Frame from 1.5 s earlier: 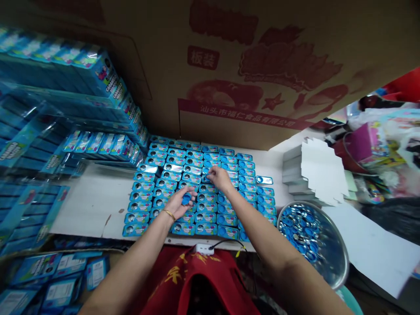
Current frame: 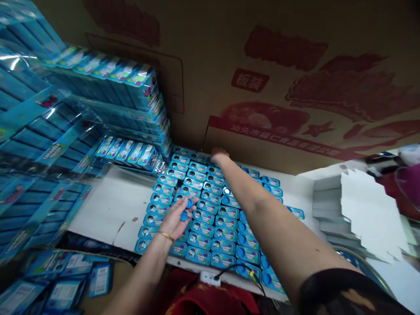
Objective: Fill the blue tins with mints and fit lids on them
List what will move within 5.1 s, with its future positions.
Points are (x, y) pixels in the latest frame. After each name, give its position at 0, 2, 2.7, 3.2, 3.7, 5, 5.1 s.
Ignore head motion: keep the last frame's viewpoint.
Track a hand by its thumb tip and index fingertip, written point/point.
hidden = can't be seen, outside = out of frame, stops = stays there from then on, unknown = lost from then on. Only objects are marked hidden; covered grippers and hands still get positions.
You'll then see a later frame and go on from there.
left hand: (189, 199)/(191, 198) (174, 202)/(182, 201) (166, 247)/(170, 241) (215, 263)/(218, 258) (249, 260)/(260, 265) (189, 227)/(192, 219) (191, 227)/(194, 219)

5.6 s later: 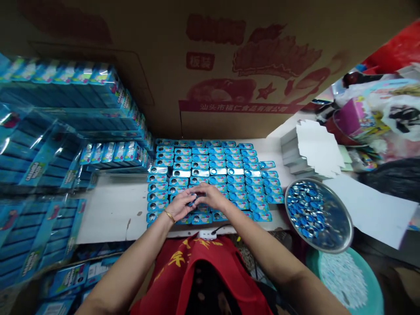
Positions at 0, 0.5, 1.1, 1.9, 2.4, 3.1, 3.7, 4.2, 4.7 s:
handful of small round blue lids: (191, 203) (193, 217) (186, 211) (180, 213) (192, 207) (200, 213) hidden hidden hidden
left hand: (196, 197)/(198, 187) (200, 214)/(204, 203) (190, 204)/(192, 198) (184, 208)/(185, 204) (191, 206)/(195, 196) (202, 206)/(204, 202) (195, 203)/(196, 201) (185, 204)/(186, 202) (186, 208)/(188, 205)
right hand: (196, 200)/(195, 193) (203, 207)/(198, 204) (213, 189)/(215, 180) (216, 197)/(216, 193) (201, 206)/(197, 199) (207, 212)/(202, 208) (216, 205)/(217, 199) (211, 202)/(206, 199) (220, 213)/(219, 210)

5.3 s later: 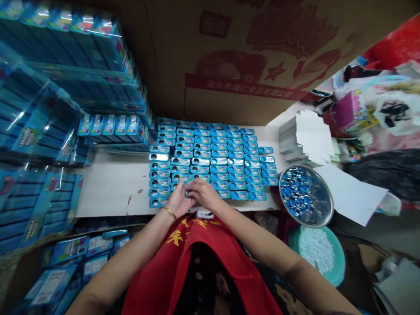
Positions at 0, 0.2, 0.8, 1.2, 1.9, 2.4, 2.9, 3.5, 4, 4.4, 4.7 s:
handful of small round blue lids: hidden hidden hidden hidden hidden (305, 193) (233, 190) (190, 190) (171, 188) (177, 187) (171, 189)
small round blue lid: hidden (187, 193) (194, 198) (196, 183) hidden hidden hidden hidden hidden hidden hidden
left hand: (184, 178)/(195, 182) (180, 181)/(191, 184) (184, 197)/(183, 194) (171, 192)/(171, 190) (225, 188)/(222, 185) (255, 187)/(254, 186) (229, 176)/(237, 177) (190, 179)/(195, 179) (169, 179)/(175, 178) (174, 177)/(178, 177) (170, 181)/(173, 180)
right hand: (192, 192)/(189, 190) (188, 198)/(187, 196) (196, 197)/(194, 196) (197, 194)/(195, 184) (278, 189)/(291, 186) (303, 186)/(296, 187) (235, 194)/(229, 188) (201, 174)/(199, 173) (196, 179)/(198, 169) (184, 188)/(182, 183) (200, 181)/(197, 178)

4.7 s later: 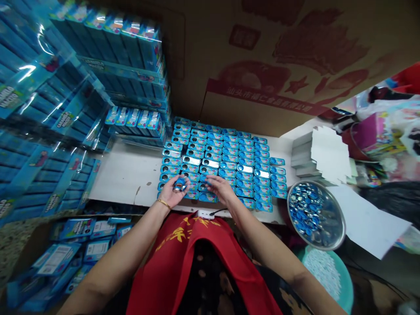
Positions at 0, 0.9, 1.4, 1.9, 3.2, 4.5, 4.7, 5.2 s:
handful of small round blue lids: (180, 185) (186, 186) (189, 181) (192, 179) (193, 179) (187, 173) (187, 172) (191, 169)
left hand: (180, 177)/(182, 176) (185, 173)/(189, 176) (190, 169)/(193, 172) (193, 170)/(194, 170) (196, 174)/(198, 169) (187, 167)/(189, 165) (188, 166)/(189, 164) (190, 164)/(192, 162)
right hand: (208, 181)/(206, 178) (188, 180)/(185, 177) (193, 176)/(189, 172) (196, 175)/(191, 173) (201, 172)/(194, 170) (206, 163)/(205, 156) (206, 164)/(206, 156) (202, 161)/(198, 161)

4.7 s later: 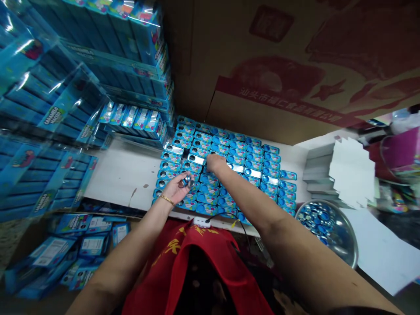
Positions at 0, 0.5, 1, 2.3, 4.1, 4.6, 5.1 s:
handful of small round blue lids: (185, 182) (190, 180) (185, 176) (188, 172) (173, 169) (178, 167) (172, 171)
left hand: (187, 176)/(189, 173) (189, 173)/(191, 172) (187, 172)/(186, 168) (190, 167)/(189, 165) (174, 158)/(176, 157) (178, 157)/(180, 157) (166, 156)/(174, 157)
right hand: (208, 172)/(208, 163) (203, 172)/(199, 171) (211, 163)/(214, 156) (207, 154)/(207, 149) (198, 128)/(197, 124) (193, 143)/(191, 143) (197, 137)/(198, 128)

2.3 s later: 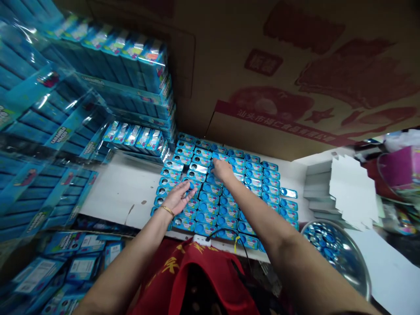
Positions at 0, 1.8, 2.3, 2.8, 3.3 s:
handful of small round blue lids: (188, 190) (172, 186) (178, 185) (172, 188) hidden
left hand: (190, 184)/(189, 182) (174, 176)/(176, 174) (178, 174)/(180, 174) (166, 174)/(174, 174) (170, 176)/(178, 176)
right hand: (207, 170)/(207, 165) (198, 144)/(197, 140) (193, 159)/(191, 159) (198, 153)/(199, 144) (180, 186)/(174, 183)

